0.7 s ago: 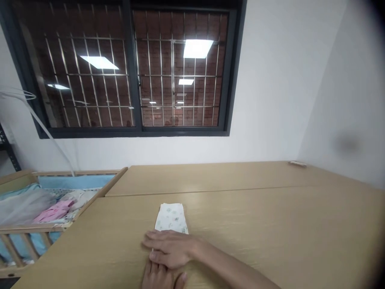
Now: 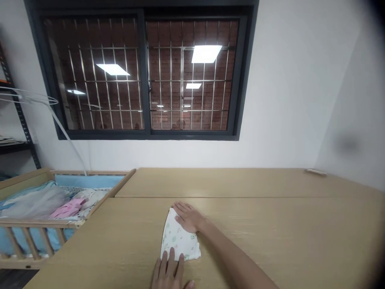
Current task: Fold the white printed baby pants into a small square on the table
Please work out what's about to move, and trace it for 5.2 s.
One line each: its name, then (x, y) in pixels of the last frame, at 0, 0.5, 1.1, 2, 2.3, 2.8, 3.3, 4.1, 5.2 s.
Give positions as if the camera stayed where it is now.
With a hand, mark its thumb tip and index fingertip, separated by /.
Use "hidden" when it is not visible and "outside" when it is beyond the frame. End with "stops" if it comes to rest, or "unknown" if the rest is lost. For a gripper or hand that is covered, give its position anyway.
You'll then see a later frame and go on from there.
white printed baby pants: (179, 236) (179, 236) (180, 243) (183, 238) (183, 238) (180, 227) (180, 227) (181, 225) (178, 240)
left hand: (187, 274)/(181, 254) (168, 262)/(176, 254) (163, 264)/(169, 269) (169, 229)/(170, 226) (168, 228)/(169, 227) (193, 232)/(181, 214) (176, 241)/(169, 221) (168, 234)/(165, 223) (191, 273)/(182, 248)
right hand: (175, 215)/(173, 205) (181, 218)/(177, 210) (200, 272)/(190, 265) (196, 228)/(195, 221) (196, 229)/(195, 223) (181, 236)/(178, 215) (190, 236)/(188, 218) (186, 209)/(188, 199) (177, 233)/(171, 220)

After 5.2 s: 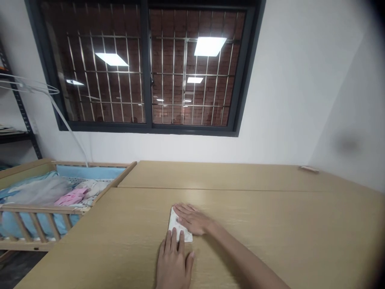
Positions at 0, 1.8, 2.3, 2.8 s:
white printed baby pants: (180, 225) outside outside (166, 270)
right hand: (178, 218)/(172, 208) outside/(61, 280) (120, 278)/(117, 270) (213, 196)/(201, 192)

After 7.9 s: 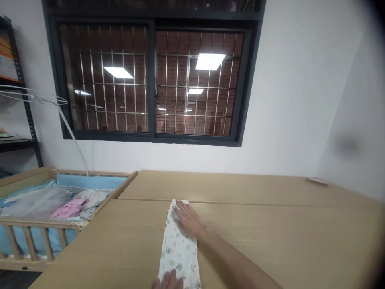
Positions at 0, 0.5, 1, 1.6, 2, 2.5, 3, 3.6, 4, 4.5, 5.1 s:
white printed baby pants: (179, 247) (179, 247) (184, 269) (182, 233) (182, 235) (184, 238) (184, 238) (184, 238) (184, 238) (190, 261) (186, 238)

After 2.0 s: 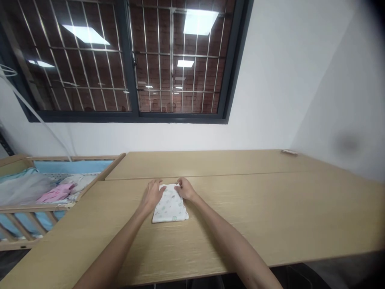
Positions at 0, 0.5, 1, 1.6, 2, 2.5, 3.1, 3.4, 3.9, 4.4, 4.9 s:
white printed baby pants: (170, 204) (170, 205) (170, 205) (170, 205) (169, 205) (173, 222) (172, 206) (172, 203) (171, 203) (171, 203) (171, 192)
left hand: (164, 186)/(163, 183) (176, 240)/(170, 225) (174, 236)/(172, 223) (173, 237)/(172, 221) (158, 222)/(163, 224) (159, 240)/(162, 240) (160, 202)/(159, 203) (160, 199)/(156, 191) (174, 206)/(165, 194) (171, 216)/(165, 197) (164, 197)/(163, 197)
right hand: (177, 186)/(177, 182) (152, 225)/(143, 209) (162, 213)/(156, 203) (169, 190)/(167, 181) (176, 207)/(175, 207) (189, 247)/(181, 241) (183, 196)/(183, 191) (182, 194)/(183, 187) (172, 205)/(170, 194) (180, 209)/(180, 191) (181, 185)/(180, 179)

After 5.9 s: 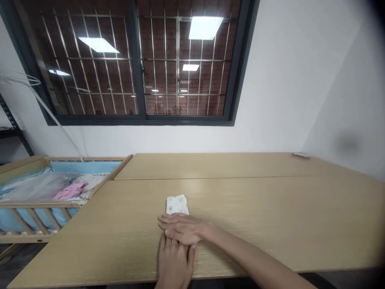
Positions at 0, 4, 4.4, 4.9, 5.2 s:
white printed baby pants: (177, 212) outside outside (179, 237) (180, 228)
right hand: (165, 233)/(156, 222) outside/(81, 286) (202, 203)/(198, 193) (202, 188)/(198, 190) (197, 186)/(194, 186)

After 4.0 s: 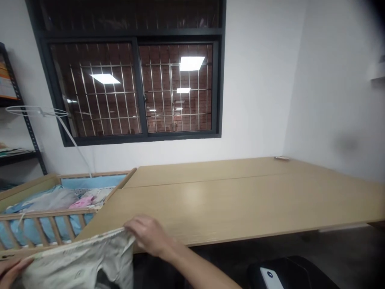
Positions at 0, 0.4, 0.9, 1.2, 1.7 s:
white printed baby pants: (81, 263) (160, 225) (180, 220) (181, 218) (181, 212)
right hand: (132, 234)/(124, 231) (188, 175)/(187, 173) (196, 185)/(193, 187) (193, 187)/(191, 187) (190, 183)/(189, 183)

